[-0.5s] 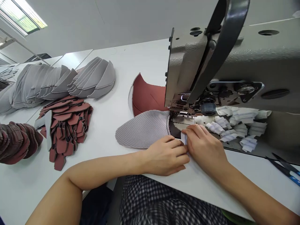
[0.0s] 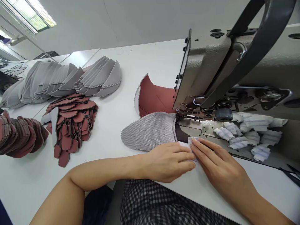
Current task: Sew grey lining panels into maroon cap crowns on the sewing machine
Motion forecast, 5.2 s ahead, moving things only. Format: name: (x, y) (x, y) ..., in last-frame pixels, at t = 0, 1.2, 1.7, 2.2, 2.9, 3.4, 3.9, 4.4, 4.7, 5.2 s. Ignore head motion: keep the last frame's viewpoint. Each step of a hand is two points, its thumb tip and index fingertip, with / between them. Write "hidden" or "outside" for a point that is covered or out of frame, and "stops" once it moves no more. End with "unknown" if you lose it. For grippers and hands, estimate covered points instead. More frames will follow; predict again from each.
white fabric tape strip: (192, 145) (176, 131) (177, 132) (177, 133) (179, 133) (176, 129) (174, 130) (175, 126) (177, 120) (177, 121)
maroon crown with grey mesh flap: (154, 112) (154, 111) (155, 111) (155, 112) (154, 113) (154, 113) (153, 115) (154, 113) (156, 107) (157, 107)
left hand: (186, 169)/(190, 163) (163, 140)/(174, 136) (164, 139)/(176, 136) (169, 141)/(176, 137) (170, 147)/(174, 140) (169, 149)/(175, 140) (181, 161)/(177, 129) (182, 154)/(178, 125) (184, 147)/(180, 121) (181, 148)/(178, 123)
right hand: (201, 155)/(191, 145) (179, 138)/(176, 135) (179, 138)/(177, 132) (179, 141)/(178, 136) (193, 142)/(179, 136) (191, 140)/(177, 135) (188, 143)/(175, 135) (188, 137)/(175, 131) (190, 132)/(178, 125) (189, 131)/(178, 124)

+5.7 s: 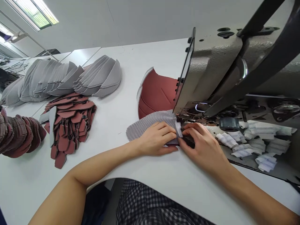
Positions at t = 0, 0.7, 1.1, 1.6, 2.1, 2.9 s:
maroon crown with grey mesh flap: (156, 110) (156, 109) (156, 109) (155, 106) (156, 107) (163, 92)
left hand: (179, 150)/(175, 139) (176, 140)/(178, 137) (178, 145)/(181, 135) (175, 128)/(177, 130) (176, 145)/(176, 141) (168, 121)/(176, 125)
right hand: (181, 137)/(184, 136) (184, 133)/(182, 138) (189, 135)/(185, 136) (184, 132)/(176, 130) (180, 142)/(175, 137) (185, 137)/(178, 128)

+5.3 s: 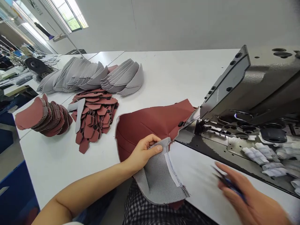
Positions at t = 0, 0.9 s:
white fabric tape strip: (172, 169) (177, 175)
blue thread snips: (230, 183) (190, 151)
left hand: (165, 147)/(162, 147) (168, 152)/(169, 149)
right hand: (217, 180)/(210, 165) (183, 153)/(189, 151)

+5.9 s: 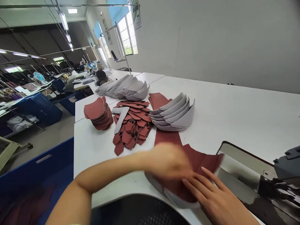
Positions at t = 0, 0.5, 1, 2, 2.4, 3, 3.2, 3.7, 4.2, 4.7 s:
maroon crown with long tab: (185, 172) hidden hidden outside outside outside outside outside outside outside
narrow grey lining panel: hidden hidden hidden (229, 211) (233, 218) (235, 220) (239, 218) (243, 220) (245, 222) (268, 201)
stack of grey-lined curved panels: (174, 114) (167, 99) stops
left hand: (187, 177)/(188, 173) (164, 110)/(170, 106) (149, 111)/(149, 109) (244, 192)/(254, 190) (254, 205)/(265, 203) (259, 206)/(268, 200) (264, 203)/(271, 197) (269, 204)/(277, 198) (275, 213)/(267, 200) (252, 217)/(268, 224)

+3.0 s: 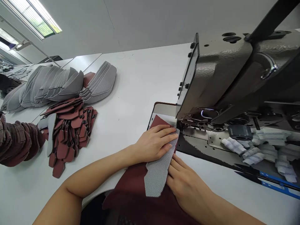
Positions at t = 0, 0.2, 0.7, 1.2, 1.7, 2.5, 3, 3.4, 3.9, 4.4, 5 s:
maroon crown with long tab: (141, 194) (143, 195) (145, 195) (146, 195) (157, 197) (164, 201) (175, 196) (164, 189) (158, 172) (159, 163) (156, 151)
narrow grey lining panel: (160, 166) (164, 161) (166, 161) (167, 161) (174, 138) (175, 129) (173, 123) (175, 127) (174, 120) (175, 119) (172, 109)
left hand: (172, 144)/(178, 136) (175, 141)/(180, 132) (177, 139)/(182, 131) (180, 143)/(178, 135) (164, 159)/(176, 155) (168, 145)/(174, 147) (172, 138)/(177, 139) (173, 141)/(174, 146) (177, 138)/(174, 143) (175, 134)/(176, 138) (176, 132)/(174, 136)
right hand: (167, 176)/(151, 166) (172, 172)/(155, 164) (176, 172)/(157, 162) (172, 177)/(159, 167) (188, 222)/(169, 213) (183, 188)/(169, 187) (190, 165)/(178, 175) outside/(169, 212) (184, 207)/(165, 191) (180, 192)/(163, 180) (167, 174)/(156, 163)

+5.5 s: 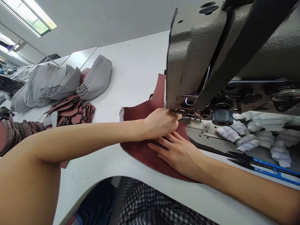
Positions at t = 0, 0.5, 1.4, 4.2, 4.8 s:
maroon crown with long tab: (150, 136) (150, 131) (147, 114) (147, 94) (150, 91)
narrow grey lining panel: (165, 97) (165, 93) (167, 88) (164, 129) (164, 128)
left hand: (170, 120)/(168, 125) (171, 118)/(169, 123) (171, 117)/(171, 120) (167, 123)/(173, 121) (166, 118)/(173, 117)
right hand: (158, 153)/(149, 145) (152, 175)/(142, 155) (138, 145)/(136, 131) unknown

